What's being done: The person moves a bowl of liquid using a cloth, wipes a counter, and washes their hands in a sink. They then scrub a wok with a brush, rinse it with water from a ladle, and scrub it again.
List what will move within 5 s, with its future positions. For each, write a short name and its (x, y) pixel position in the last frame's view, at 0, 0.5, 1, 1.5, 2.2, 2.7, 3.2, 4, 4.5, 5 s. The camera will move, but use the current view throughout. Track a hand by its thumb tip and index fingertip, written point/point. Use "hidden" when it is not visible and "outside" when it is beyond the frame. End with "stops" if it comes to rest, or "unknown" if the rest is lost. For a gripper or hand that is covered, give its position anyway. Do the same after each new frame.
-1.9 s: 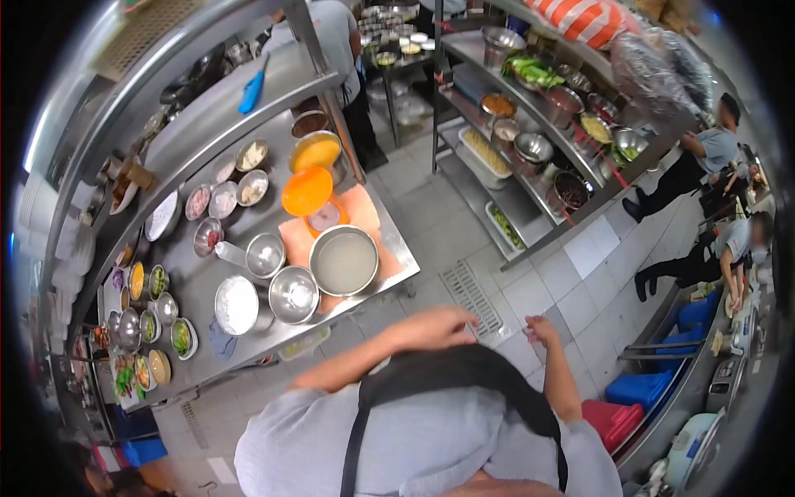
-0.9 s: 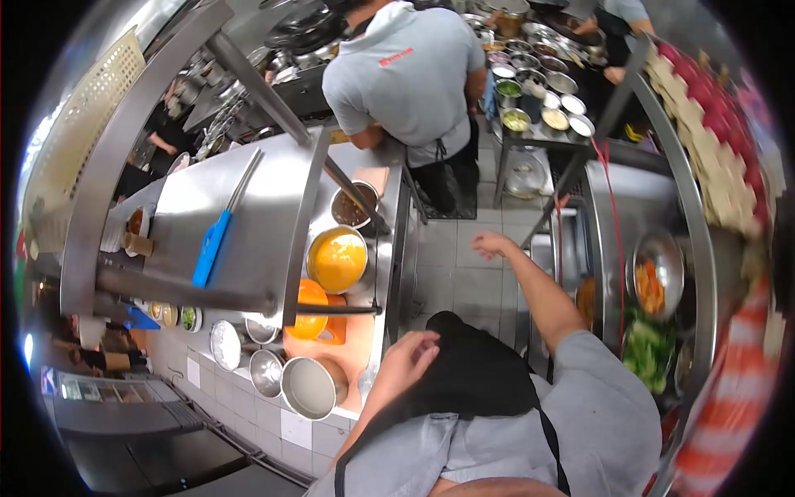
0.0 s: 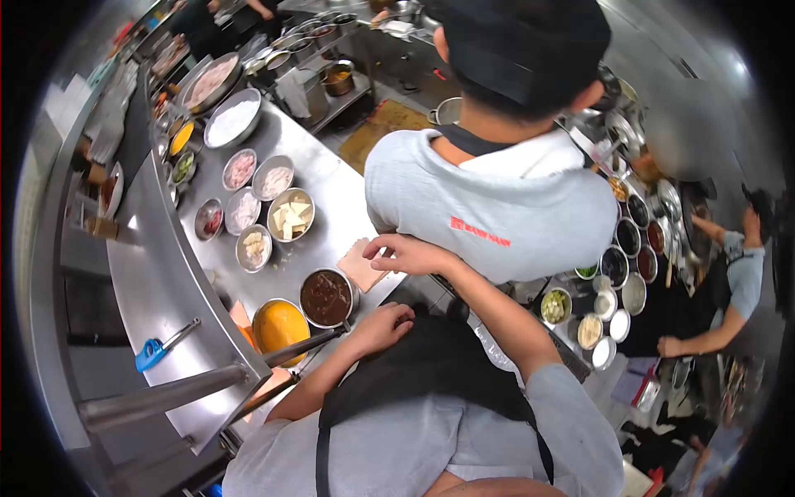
long steel ladle with wooden grip: hidden hidden hidden hidden (447, 2) (447, 2) (447, 2) (447, 2) outside outside
left hand: (410, 325)/(410, 316) (442, 285)/(439, 278) (425, 272)/(420, 269) (406, 235)/(403, 234) (387, 169)/(383, 170) (338, 55)/(335, 59) (345, 1)/(343, 1) outside stops
right hand: (374, 267)/(368, 258) (417, 253)/(404, 246) (432, 156)/(429, 156) (440, 147)/(437, 149) (416, 136)/(417, 137) (348, 75)/(346, 76) (367, 39)/(368, 39) outside outside outside

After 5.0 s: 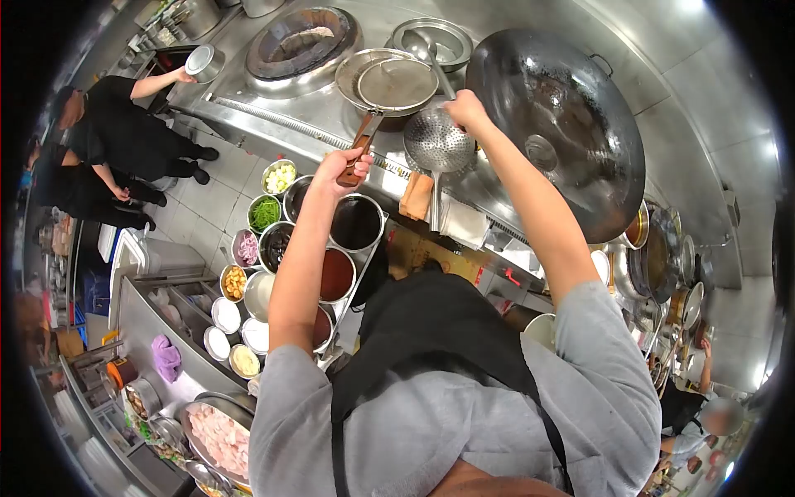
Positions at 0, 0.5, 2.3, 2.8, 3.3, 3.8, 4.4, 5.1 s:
large black wok: (556, 130) (556, 130) (575, 131) (562, 85) (549, 50) (561, 107) (536, 141) (551, 124)
long steel ladle with wooden grip: (439, 75) (430, 96) (673, 259) (658, 263) (642, 267) (680, 223) (639, 159) (445, 35)
left hand: (360, 148)/(367, 151) (350, 168)/(356, 171) (618, 183)/(617, 180) unknown
right hand: (447, 106)/(452, 112) (438, 131)/(441, 138) (624, 356)/(624, 348) unknown

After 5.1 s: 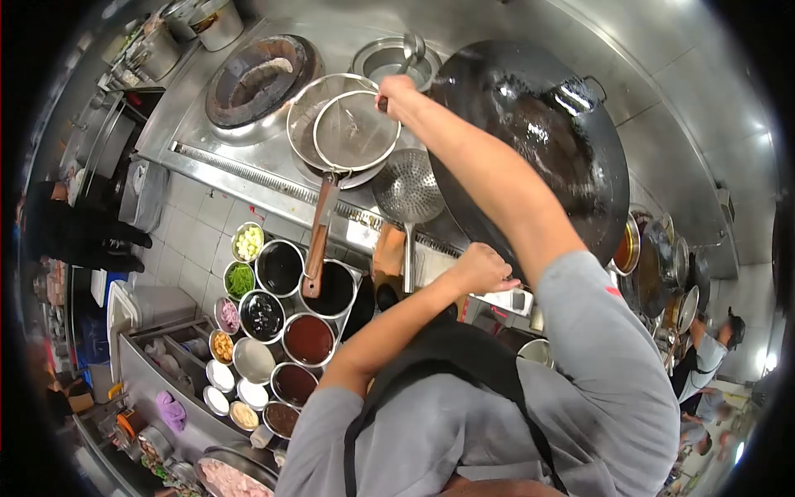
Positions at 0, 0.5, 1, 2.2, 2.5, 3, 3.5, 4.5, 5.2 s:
large black wok: (532, 155) (542, 152) (524, 178) (533, 170) (533, 170) (533, 170) (533, 170) (533, 170) (531, 178)
long steel ladle with wooden grip: (406, 65) (411, 54) (545, 168) (404, 77) (442, 64) (532, 205) (474, 299) (458, 261) (458, 261)
bamboo wok brush: (544, 298) (544, 298) (544, 298) (544, 298) (544, 298) (544, 298) (544, 298) (547, 295) (603, 332)
left hand: (515, 283)/(496, 275) (508, 286)/(495, 274) (525, 297)/(507, 288) (378, 306)/(374, 295) (355, 154)/(370, 146) (534, 219)/(532, 225) (490, 324)/(479, 304) (501, 348)/(493, 332) (521, 289)/(504, 287)
right hand: (379, 84)/(377, 84) (435, 60)/(444, 67) (585, 210)/(570, 204) (400, 73)/(409, 78) (445, 86)/(458, 99) (517, 293)/(493, 293) (477, 328)/(476, 324) (536, 323)/(543, 322) (589, 349)/(588, 339)

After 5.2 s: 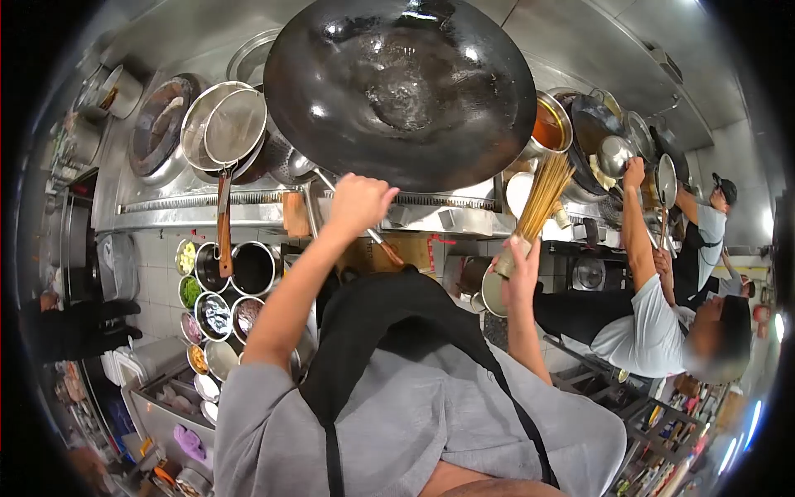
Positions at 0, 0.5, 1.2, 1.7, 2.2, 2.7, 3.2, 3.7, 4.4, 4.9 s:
large black wok: (400, 92) (390, 93) (393, 97) (392, 92) (391, 100) (397, 97) (395, 97) (397, 98) (392, 96) (386, 100)
bamboo wok brush: (537, 211) (414, 79) (367, 26) (418, 34) (419, 84) (436, 126) (353, 127) (326, 79) (356, 118) (363, 128)
left hand: (398, 193)/(379, 198) (409, 190)/(393, 199) (401, 185)/(388, 196) (403, 185)/(393, 198) (401, 184)/(391, 196) (358, 215)/(356, 210) (350, 186)/(367, 186) (342, 173)/(353, 185) (332, 167)/(342, 182) (288, 141)/(295, 158)
right hand: (519, 234)/(517, 224) (427, 87)/(424, 79) (373, 48)/(378, 44) (433, 51)/(433, 43) (436, 92)/(428, 83) (461, 133)/(449, 121) (393, 130)/(378, 118) (359, 90)/(357, 82) (390, 128)/(375, 112) (398, 139)/(387, 126)

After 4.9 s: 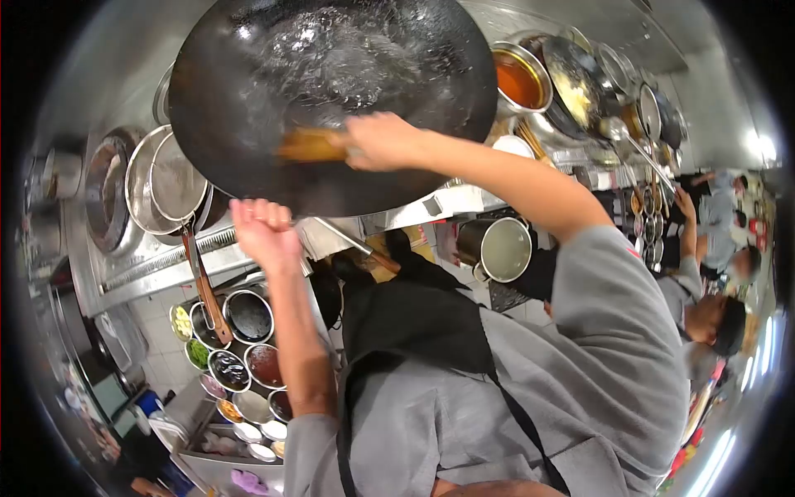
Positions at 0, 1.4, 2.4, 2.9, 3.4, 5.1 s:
large black wok: (333, 99) (309, 76) (308, 92) (299, 114) (334, 93) (343, 81)
long steel ladle with wooden grip: (344, 235) (344, 235) (344, 235) (344, 235) (333, 231) (120, 150)
bamboo wok brush: (316, 145) (428, 152) (415, 136) (457, 159) (460, 181) (460, 181)
right hand: (360, 147)/(343, 134) (454, 185)/(450, 162) (449, 168)/(445, 145) (460, 186)/(472, 171) (369, 264)/(376, 261) (116, 166)/(124, 164)

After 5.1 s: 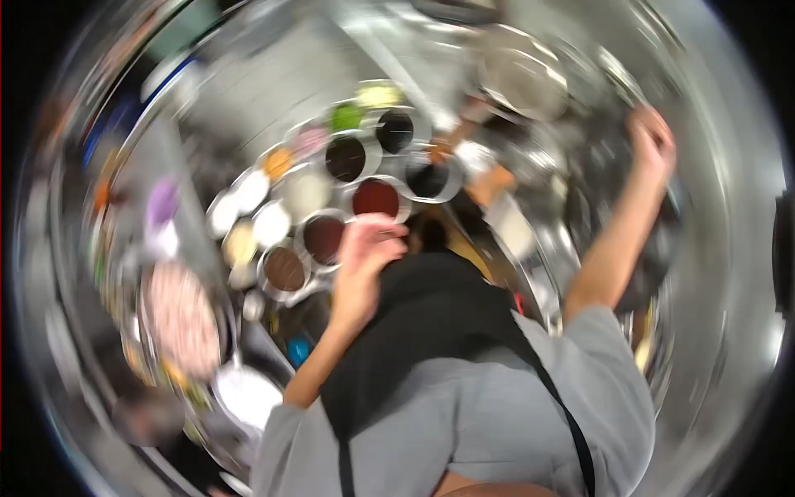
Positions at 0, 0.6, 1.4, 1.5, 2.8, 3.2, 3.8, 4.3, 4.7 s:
large black wok: (615, 205) (615, 205) (627, 211) (630, 210) (626, 224) (626, 224) (626, 224) (636, 243) (641, 226)
long steel ladle with wooden grip: (629, 89) (651, 258) (653, 242) (663, 179) hidden (648, 234) (533, 225) (545, 252) (545, 252)
bamboo wok brush: (571, 312) (571, 312) (571, 312) (571, 312) (571, 312) (571, 312) (571, 312) (578, 308) (611, 355)
left hand: (393, 246)/(392, 224) (585, 259)/(596, 239) (584, 233)/(584, 231) (579, 234)/(588, 232) (479, 237)/(485, 219) (482, 210)/(479, 196) (522, 200)/(515, 188) (593, 259)/(589, 247) (600, 240)/(595, 235)
right hand: (653, 116)/(657, 127) (630, 300)/(630, 294) (581, 265)/(585, 266) (627, 196)/(624, 202) (677, 158)/(678, 153) (626, 260)/(627, 265) (516, 291)/(524, 282) (566, 310)/(578, 318) (598, 356)/(599, 352)

